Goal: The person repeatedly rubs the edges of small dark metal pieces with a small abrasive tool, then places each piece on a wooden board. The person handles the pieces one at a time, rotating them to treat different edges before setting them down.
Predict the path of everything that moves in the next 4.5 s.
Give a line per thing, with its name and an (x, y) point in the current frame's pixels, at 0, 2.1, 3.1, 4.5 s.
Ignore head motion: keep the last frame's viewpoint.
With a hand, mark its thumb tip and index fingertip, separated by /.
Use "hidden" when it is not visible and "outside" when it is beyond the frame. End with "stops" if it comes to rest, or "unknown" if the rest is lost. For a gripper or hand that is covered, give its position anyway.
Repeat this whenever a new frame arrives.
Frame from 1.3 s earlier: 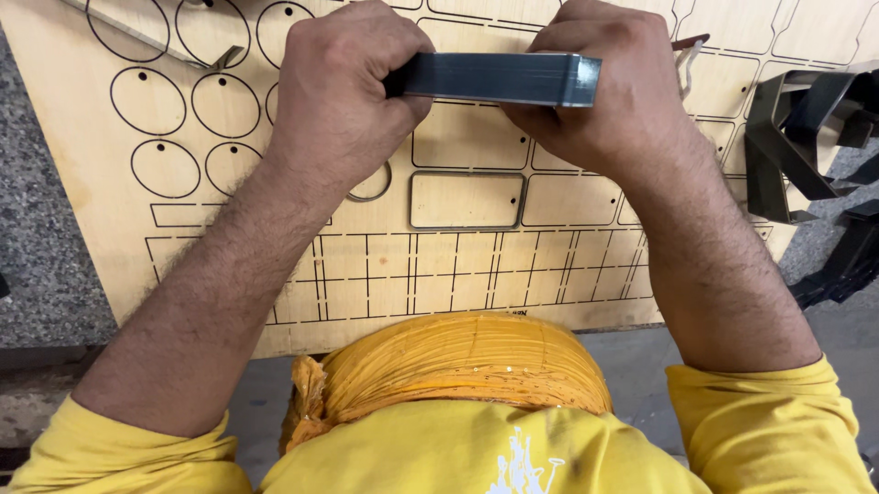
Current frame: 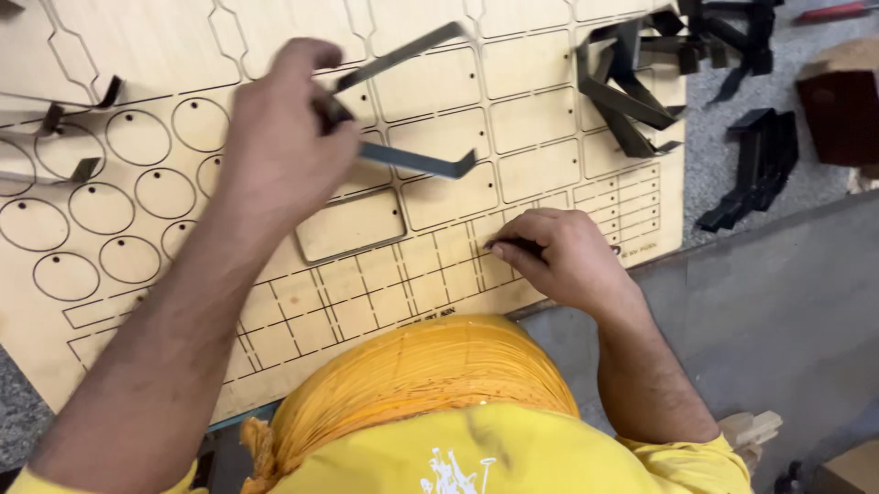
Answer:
bent dark metal strip: (350, 117) (550, 26) stops
bent dark metal strip: hidden outside (332, 65) (324, 66)
thin reddish abrasive tool: (519, 247) (533, 225) (433, 39) (426, 43)
left hand: (351, 123)/(339, 67) outside (215, 46)/(222, 43) (278, 96)/(247, 75)
right hand: (498, 249)/(501, 240) (511, 236)/(515, 229) (403, 65)/(418, 78) (393, 62)/(413, 76)

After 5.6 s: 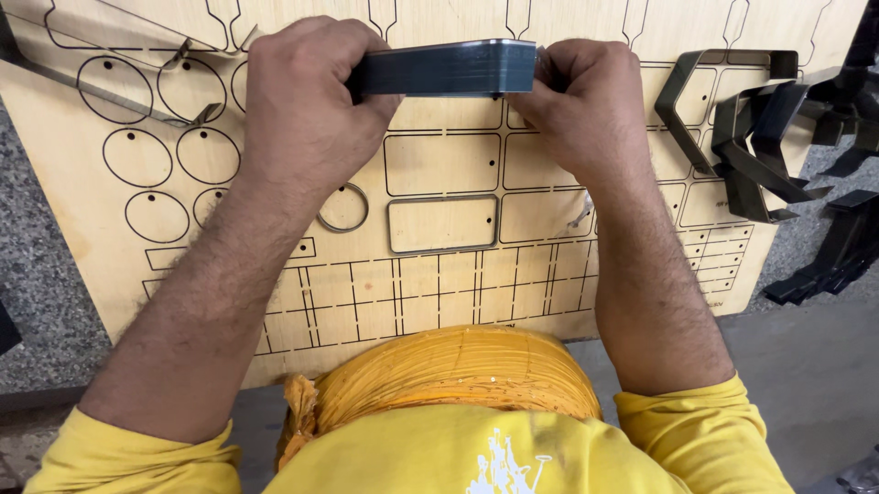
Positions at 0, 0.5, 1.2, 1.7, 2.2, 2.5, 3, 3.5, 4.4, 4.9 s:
bent dark metal strip: (442, 69) (440, 68) (449, 67) (450, 67) (453, 66) (455, 64) (446, 69) (410, 116) (436, 112) (444, 106)
thin reddish abrasive tool: (547, 66) (560, 77) (622, 100) (621, 104) (613, 103) (610, 97) (570, 154) (531, 208) (549, 88) (548, 90)
left hand: (388, 87)/(378, 61) (401, 91)/(377, 67) (399, 84)/(371, 72) (399, 83)/(371, 75) (398, 81)/(373, 74) (400, 80)/(374, 70) (401, 72)/(371, 65) (382, 125)/(393, 57) (394, 130)/(384, 101) (375, 121)/(374, 99)
right hand: (502, 73)/(522, 97) (524, 68)/(537, 69) (492, 73)/(489, 82) (497, 76)/(486, 81) (506, 81)/(477, 75) (506, 79)/(471, 69) (541, 82)/(533, 81) (474, 224)/(478, 203) (517, 101)/(524, 79) (506, 100)/(519, 98)

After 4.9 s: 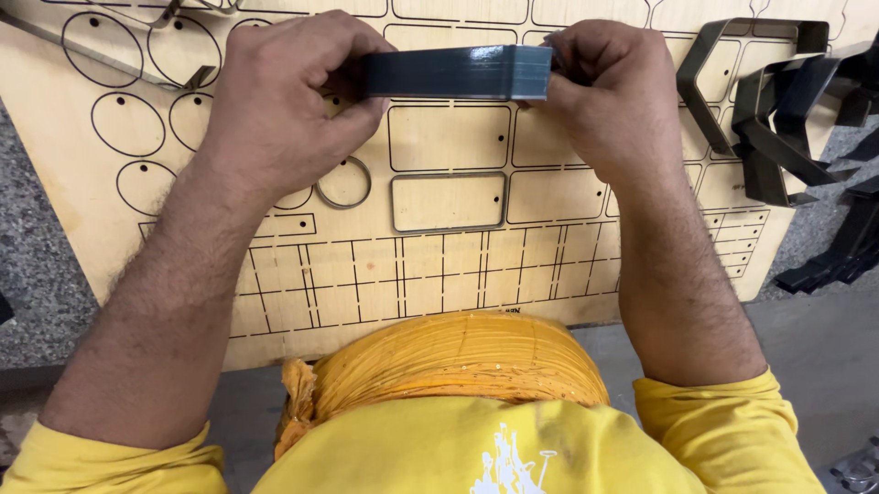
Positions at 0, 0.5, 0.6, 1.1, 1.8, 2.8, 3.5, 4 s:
bent dark metal strip: (453, 73) (457, 79) (457, 78) (449, 81) (453, 82) (459, 90) (442, 96) (621, 52)
thin reddish abrasive tool: (563, 58) (564, 56) (565, 55) (560, 58) (675, 96) (643, 46) (695, 66) (619, 253)
left hand: (380, 87)/(379, 63) (380, 93)/(379, 67) (380, 94)/(379, 67) (392, 102)/(382, 76) (384, 104)/(381, 78) (383, 105)/(380, 87) (403, 100)/(406, 67) (574, 64)/(611, 12)
right hand: (519, 69)/(532, 66) (525, 71)/(536, 66) (524, 71)/(536, 66) (520, 76)/(533, 70) (534, 79)/(517, 62) (485, 90)/(519, 100) (638, 75)/(640, 57) (593, 250)/(596, 238)

